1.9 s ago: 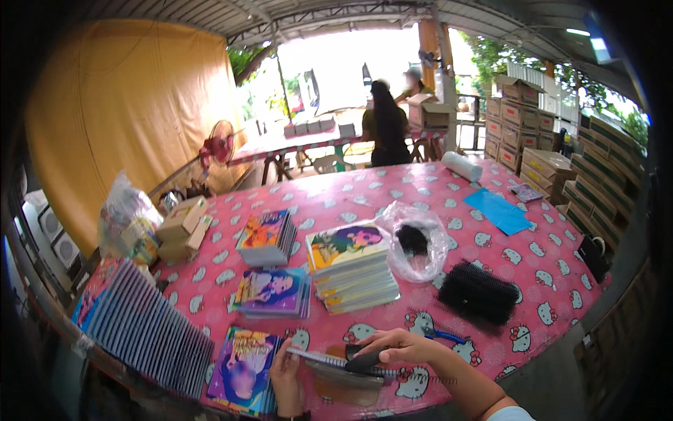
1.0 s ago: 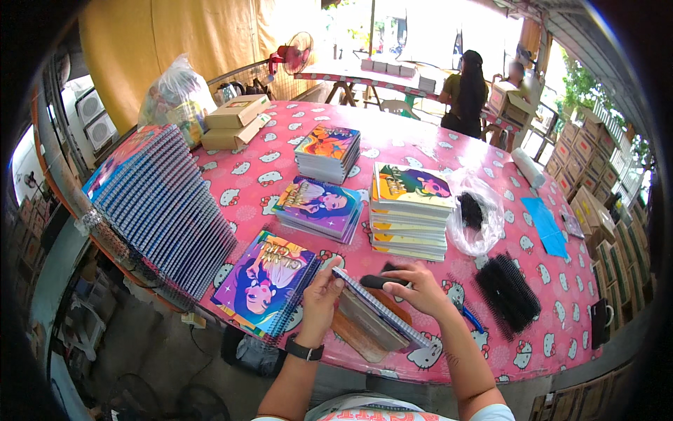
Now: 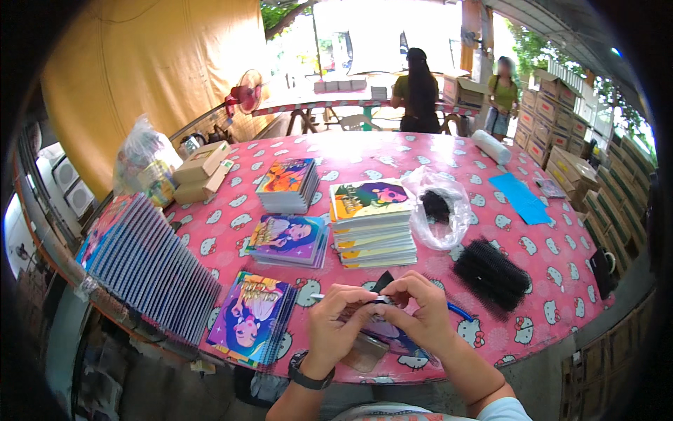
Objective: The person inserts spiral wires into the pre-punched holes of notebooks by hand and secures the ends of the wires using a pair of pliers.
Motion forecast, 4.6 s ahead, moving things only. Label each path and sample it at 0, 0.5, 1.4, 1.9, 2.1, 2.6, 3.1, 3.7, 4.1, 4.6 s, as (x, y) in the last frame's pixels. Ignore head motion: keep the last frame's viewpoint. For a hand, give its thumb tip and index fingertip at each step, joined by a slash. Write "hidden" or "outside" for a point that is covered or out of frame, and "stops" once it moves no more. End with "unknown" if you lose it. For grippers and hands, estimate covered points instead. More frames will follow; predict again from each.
purple Glam Girl notebook: (383, 326) (362, 327) (240, 308) (253, 308) stops
purple Glam Girl notebook: (285, 235) (285, 235) (285, 235) (287, 237) (282, 234) (375, 283) (380, 321) (366, 323) stops
black spiral wire: (387, 312) (370, 302) (268, 323) (274, 319) stops
black spiral wire: hidden hidden hidden hidden hidden hidden hidden (468, 295) (481, 298) (437, 353)
wooden slotted stand: (363, 345) (356, 350) (378, 330) (382, 333) (383, 331) (377, 329) stops
left hand: (375, 305)/(373, 293) (344, 295)/(337, 284) (272, 319)/(253, 298) (259, 236)/(252, 238) (247, 238)/(238, 237) (313, 282)/(300, 268) (336, 307)/(333, 292) (320, 284)/(320, 272) (316, 289)/(324, 295) (309, 292)/(321, 296)
right hand: (379, 308)/(387, 293) (389, 314)/(395, 283) (413, 335)/(419, 310) (425, 337)/(421, 329) (424, 338)/(421, 331) (417, 315)/(423, 298) (416, 342)/(415, 332) (430, 285)/(435, 278) (464, 301)/(466, 275) (410, 339)/(410, 328)

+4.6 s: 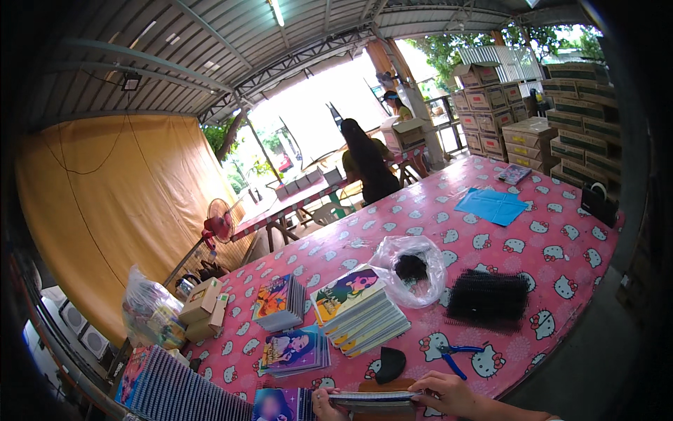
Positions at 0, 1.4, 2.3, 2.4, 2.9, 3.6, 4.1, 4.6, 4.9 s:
black curved rubber pad: (391, 364) (391, 364) (391, 364) (391, 364) (394, 368) (422, 367) (410, 372) (398, 382) (381, 384)
black spiral wire: (447, 398) (458, 390) (447, 400) (447, 403) (447, 401) (447, 395) (453, 389) (445, 389) (429, 389)
left hand: (319, 389)/(331, 389) (417, 398)/(411, 391) (427, 402)/(421, 392) (424, 402)/(419, 393) (419, 395)/(417, 389) (407, 400)/(392, 380) (394, 398)/(373, 375) (392, 397)/(365, 374) (369, 394)/(318, 381)
right hand: (415, 397)/(412, 388) (435, 395)/(427, 387) (438, 375)/(430, 347) (417, 377)/(406, 348) (398, 381)/(393, 359) (431, 383)/(423, 375) (415, 377)/(410, 368) (405, 384)/(396, 380) (399, 384)/(390, 379)

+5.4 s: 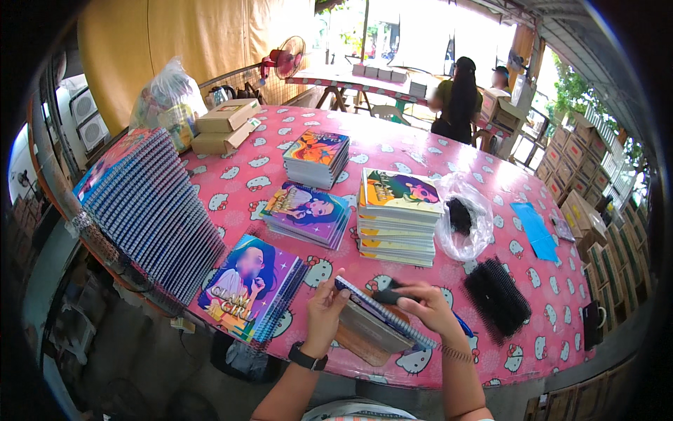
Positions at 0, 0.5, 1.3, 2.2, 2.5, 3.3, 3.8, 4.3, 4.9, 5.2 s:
black curved rubber pad: (391, 294) (383, 281) (401, 283) stops
purple Glam Girl notebook: (382, 315) (386, 314) (402, 324) (386, 308) (237, 261) (266, 282) stops
purple Glam Girl notebook: (305, 209) (305, 209) (305, 209) (305, 209) (305, 209) (288, 199) (388, 293) (389, 301) (367, 317) (384, 300)
black spiral wire: (410, 328) (402, 319) (411, 313) (393, 297) (272, 268) (285, 299) stops
left hand: (350, 293)/(341, 271) (352, 292)/(345, 269) (400, 315)/(397, 302) (333, 285)/(332, 269) (273, 218)/(262, 223) (255, 190)/(249, 186) (340, 288)/(332, 263) (343, 290)/(337, 274) (327, 287)/(326, 275) (341, 281)/(339, 270)
right hand: (403, 304)/(396, 294) (397, 293)/(386, 286) (403, 325)/(411, 302) (446, 319)/(478, 275) (455, 313)/(462, 294) (440, 334)/(443, 323) (424, 331)/(429, 320) (417, 339)/(421, 330) (403, 347)/(407, 332) (404, 339)/(406, 328)

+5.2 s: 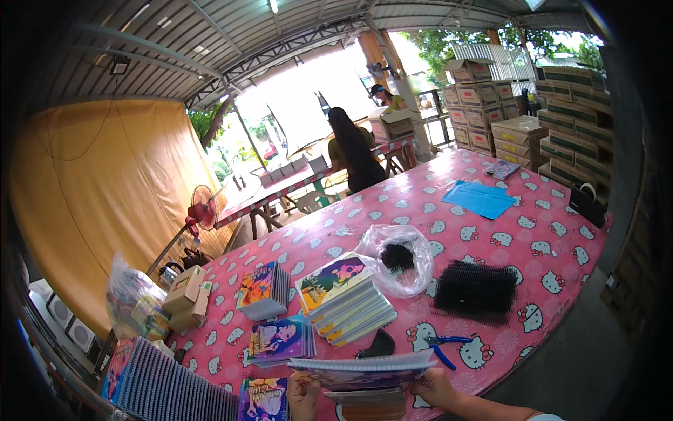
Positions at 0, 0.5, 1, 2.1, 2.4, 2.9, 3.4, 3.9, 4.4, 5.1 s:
black curved rubber pad: (379, 345) (379, 345) (379, 345) (379, 345) (379, 345) (379, 345) (379, 345) (373, 353) (432, 373) (419, 375)
purple Glam Girl notebook: (363, 372) (357, 377) (364, 387) (350, 391) (352, 389) (349, 386) (351, 389) (347, 392) (348, 390) (352, 391)
black spiral wire: hidden hidden hidden (460, 314) (460, 306) (436, 370) (433, 374) (433, 402) (437, 394) (443, 383)
left hand: (316, 380)/(312, 372) (314, 394)/(310, 386) (307, 384)/(304, 375) (288, 380)/(289, 367) (416, 390)/(391, 369) (405, 390)/(398, 380) (403, 390)/(400, 382) (407, 395)/(401, 378) (407, 387)/(403, 380) (396, 395)/(378, 373)
right hand: (404, 387)/(400, 377) (411, 392)/(409, 380) (390, 393)/(387, 370) (456, 306)/(456, 298) (458, 299)/(453, 289) (429, 379)/(420, 368) (427, 378)/(414, 374) (376, 368)/(373, 339) (441, 364)/(421, 370) (428, 372)/(412, 371)

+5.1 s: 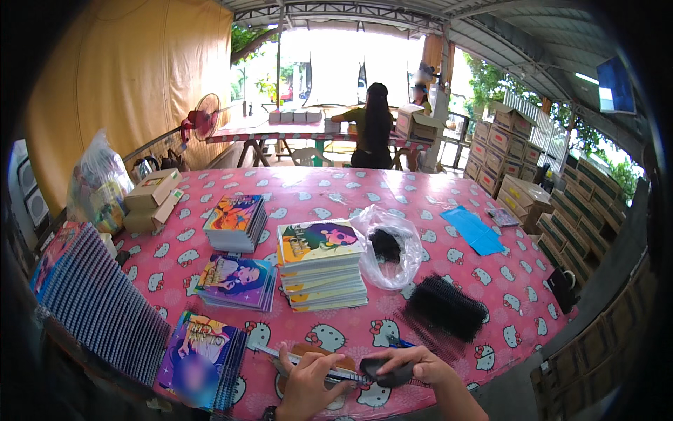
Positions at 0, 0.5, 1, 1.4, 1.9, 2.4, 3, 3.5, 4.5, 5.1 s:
black curved rubber pad: (387, 370) (352, 365) (338, 343) (333, 354) (307, 340) (299, 329) (277, 345) stops
purple Glam Girl notebook: (310, 366) (308, 364) (312, 364) (314, 363) (315, 363) (318, 361) (334, 369) (335, 374) (190, 356) (190, 356)
purple Glam Girl notebook: (233, 279) (233, 279) (233, 279) (233, 279) (233, 279) (233, 279) (233, 279) (233, 279) (235, 276) (215, 264)
black spiral wire: (405, 386) (388, 388) (372, 373) (360, 376) (340, 367) (329, 359) (340, 359) (342, 361) (217, 367) (217, 367)
left hand: (350, 383)/(342, 356) (333, 377)/(319, 340) (306, 363)/(249, 329) (300, 361)/(257, 327) (286, 350)/(261, 326) (285, 348)/(264, 323) (319, 357)/(312, 343) (340, 366)/(338, 351) (205, 274)/(202, 271) (177, 251)/(174, 250)
right hand: (395, 371)/(375, 364) (366, 373)/(351, 363) (347, 354)/(339, 341) (355, 359)/(337, 351) (319, 349)/(316, 335) (310, 337)/(303, 328) (327, 371)/(324, 344) (341, 375)/(343, 357) (379, 343)/(379, 325) (403, 354)/(399, 347)

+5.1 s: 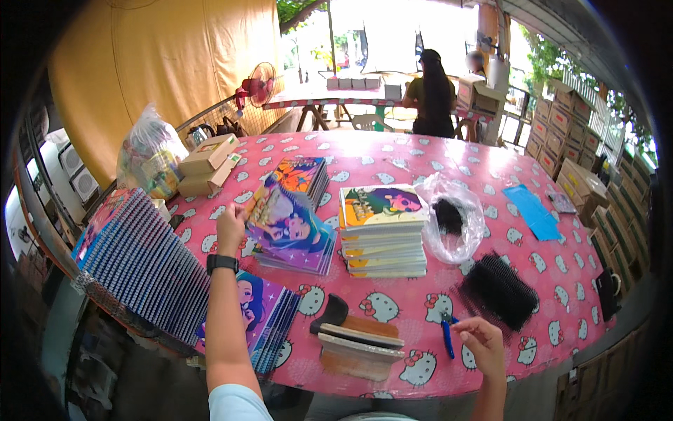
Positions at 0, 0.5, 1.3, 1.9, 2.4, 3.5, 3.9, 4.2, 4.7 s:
black curved rubber pad: (331, 313) (331, 313) (331, 313) (331, 313) (331, 313) (331, 313) (331, 313) (311, 302) (390, 308)
purple Glam Girl notebook: (284, 224) (374, 323) (369, 338) (372, 339) (366, 335) (357, 337) stops
black spiral wire: hidden hidden hidden (486, 312) (460, 355) (448, 374) (439, 378) hidden hidden
left hand: (244, 210)/(241, 209) (304, 320)/(302, 311) (316, 321)/(311, 299) (343, 315)/(307, 285) (423, 354)/(419, 339) (421, 361)/(420, 348) (413, 359)/(412, 347) stops
right hand: (459, 335)/(457, 327) (422, 345)/(422, 335) (405, 361)/(408, 353) (474, 294)/(475, 293) (442, 355)/(440, 343) (385, 326)/(380, 298) (340, 317)/(330, 293) (328, 315)/(313, 290) (395, 318)/(398, 300)

